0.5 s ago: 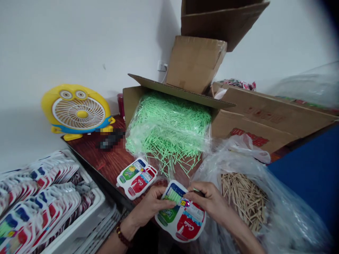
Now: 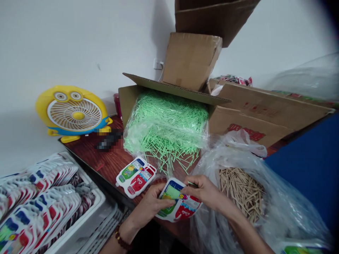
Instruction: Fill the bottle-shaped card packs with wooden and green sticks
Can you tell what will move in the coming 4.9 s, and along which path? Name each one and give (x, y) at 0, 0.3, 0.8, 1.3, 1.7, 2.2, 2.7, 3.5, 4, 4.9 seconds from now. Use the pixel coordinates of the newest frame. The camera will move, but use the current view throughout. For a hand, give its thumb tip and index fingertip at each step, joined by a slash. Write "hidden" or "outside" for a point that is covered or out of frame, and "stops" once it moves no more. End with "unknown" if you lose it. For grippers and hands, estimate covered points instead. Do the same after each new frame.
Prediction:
bottle-shaped card pack: (177, 201) (178, 202) (177, 207) (179, 210) (176, 210) (178, 212) (174, 213) (173, 207) (172, 210) (208, 238)
left hand: (177, 202)/(179, 194) (176, 203)/(178, 193) (177, 203)/(179, 199) (180, 208)/(181, 204) (178, 201)/(175, 204) (177, 198)/(176, 203) (175, 188)/(172, 198) (169, 196)/(170, 193) (178, 199)/(174, 188) (217, 232)/(207, 234)
right hand: (182, 191)/(184, 194) (181, 192)/(184, 196) (181, 195)/(181, 198) (183, 195)/(183, 199) (182, 196)/(183, 201) (182, 196)/(184, 202) (181, 193)/(182, 199) (175, 173)/(176, 179) (180, 191)/(182, 195) (246, 187)/(242, 189)

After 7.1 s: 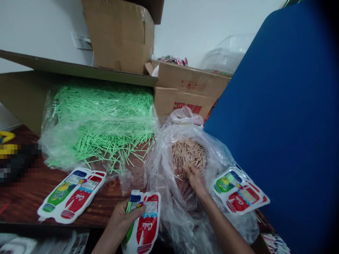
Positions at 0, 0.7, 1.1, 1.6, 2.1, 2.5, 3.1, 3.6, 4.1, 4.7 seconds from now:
bottle-shaped card pack: (141, 222) (141, 224) (144, 226) (154, 226) (151, 229) (149, 222) (146, 213) (145, 209) (143, 208) (157, 200)
bunch of wooden sticks: (184, 170) (185, 173) (184, 174) (184, 179) (173, 187) (167, 187) (156, 196) (155, 194) (153, 193) (169, 193)
left hand: (148, 207)/(146, 212) (147, 208)/(145, 212) (149, 209)/(147, 212) (158, 210)/(159, 213) (156, 212)/(157, 213) (156, 210)/(157, 204) (152, 202)/(154, 199) (148, 199)/(147, 194) (145, 201)/(143, 193) (154, 202)/(153, 193)
right hand: (185, 165)/(183, 170) (185, 171)/(183, 170) (185, 173)/(183, 174) (186, 171)/(185, 171) (173, 180)/(170, 180) (165, 189)/(162, 181) (159, 198)/(155, 181) (150, 205)/(150, 192) (152, 204)/(152, 193) (169, 195)/(166, 194)

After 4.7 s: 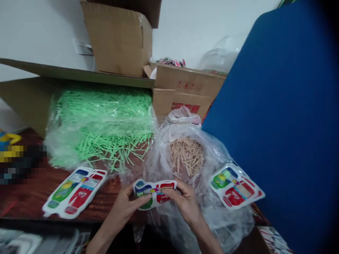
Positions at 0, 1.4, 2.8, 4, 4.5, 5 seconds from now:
bottle-shaped card pack: (155, 193) (196, 181) stops
bottle-shaped card pack: (74, 193) (80, 191) (68, 190) (83, 196) (83, 194) (77, 193)
bunch of green sticks: hidden hidden hidden (130, 148) (130, 164) (130, 166)
left hand: (152, 196)/(151, 188) (72, 189)/(68, 182) (62, 183)/(66, 181) (82, 186)/(82, 186) (79, 187)/(82, 180) (73, 188)/(76, 180)

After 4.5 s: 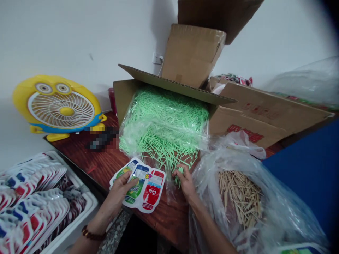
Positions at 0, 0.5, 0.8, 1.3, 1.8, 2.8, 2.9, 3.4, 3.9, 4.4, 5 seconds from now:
bottle-shaped card pack: (144, 188) (142, 185) (143, 197) (150, 219) (151, 219) (166, 239) (168, 240) (177, 250) (185, 252) (188, 252) (187, 249)
bunch of green sticks: (179, 175) (180, 177) (188, 172) (187, 170) (186, 169) (188, 182) (187, 184) (185, 189) (183, 191) stops
left hand: (141, 179)/(141, 172) (140, 179)/(139, 171) (140, 184)/(141, 179) (150, 200)/(151, 199) (151, 201)/(151, 200) (164, 209)/(163, 212) (166, 209)/(164, 214) (172, 216)/(172, 225) (178, 224)/(182, 231) (179, 224)/(182, 234) (177, 223)/(181, 230)
right hand: (178, 170)/(178, 168) (177, 174)/(175, 173) (184, 168)/(181, 168) (184, 168)/(177, 166) (183, 165)/(179, 166) (192, 174)/(191, 174) (190, 176)/(191, 175) (189, 179)/(191, 178) (187, 181)/(188, 181) unknown

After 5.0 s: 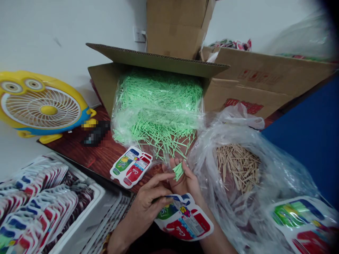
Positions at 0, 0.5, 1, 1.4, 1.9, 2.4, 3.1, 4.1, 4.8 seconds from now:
bottle-shaped card pack: (182, 217) (177, 212) (171, 217) (172, 213) (169, 201) (165, 197) (165, 187) (194, 187) (203, 203)
bunch of green sticks: (179, 171) (180, 170) (183, 171) (182, 173) (168, 173) (157, 185) (159, 179) (184, 176) (193, 186)
left hand: (172, 198)/(177, 203) (168, 192)/(171, 198) (165, 189)/(163, 203) (165, 185)/(165, 194) (162, 181)/(164, 184) (155, 181)/(158, 185) (157, 172)/(160, 177) (189, 183)/(190, 181) (210, 194)/(204, 190)
right hand: (182, 160)/(183, 160) (184, 160)/(184, 160) (186, 163)/(185, 161) (181, 170)/(181, 168) (171, 165)/(164, 166) (167, 155)/(162, 157) (169, 172)/(160, 169) (202, 176)/(198, 172) (210, 186)/(210, 190)

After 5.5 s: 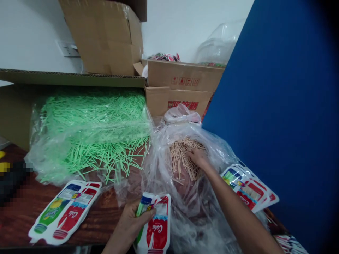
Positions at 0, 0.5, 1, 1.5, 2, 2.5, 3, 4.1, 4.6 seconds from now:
bottle-shaped card pack: (152, 223) (144, 224) (143, 226) (147, 230) (148, 232) (148, 232) (151, 233) (147, 232) (157, 240)
bunch of wooden sticks: hidden hidden hidden hidden (185, 173) (187, 175) (187, 173) (182, 183) (193, 184)
left hand: (156, 210)/(153, 216) (148, 210)/(146, 215) (148, 212)/(146, 215) (152, 213)/(151, 215) (153, 214)/(150, 216) (154, 215)/(151, 217) (156, 215)/(153, 216) (150, 215)/(149, 217) (160, 221)/(160, 226)
right hand: (188, 152)/(189, 156) (177, 152)/(178, 149) unknown

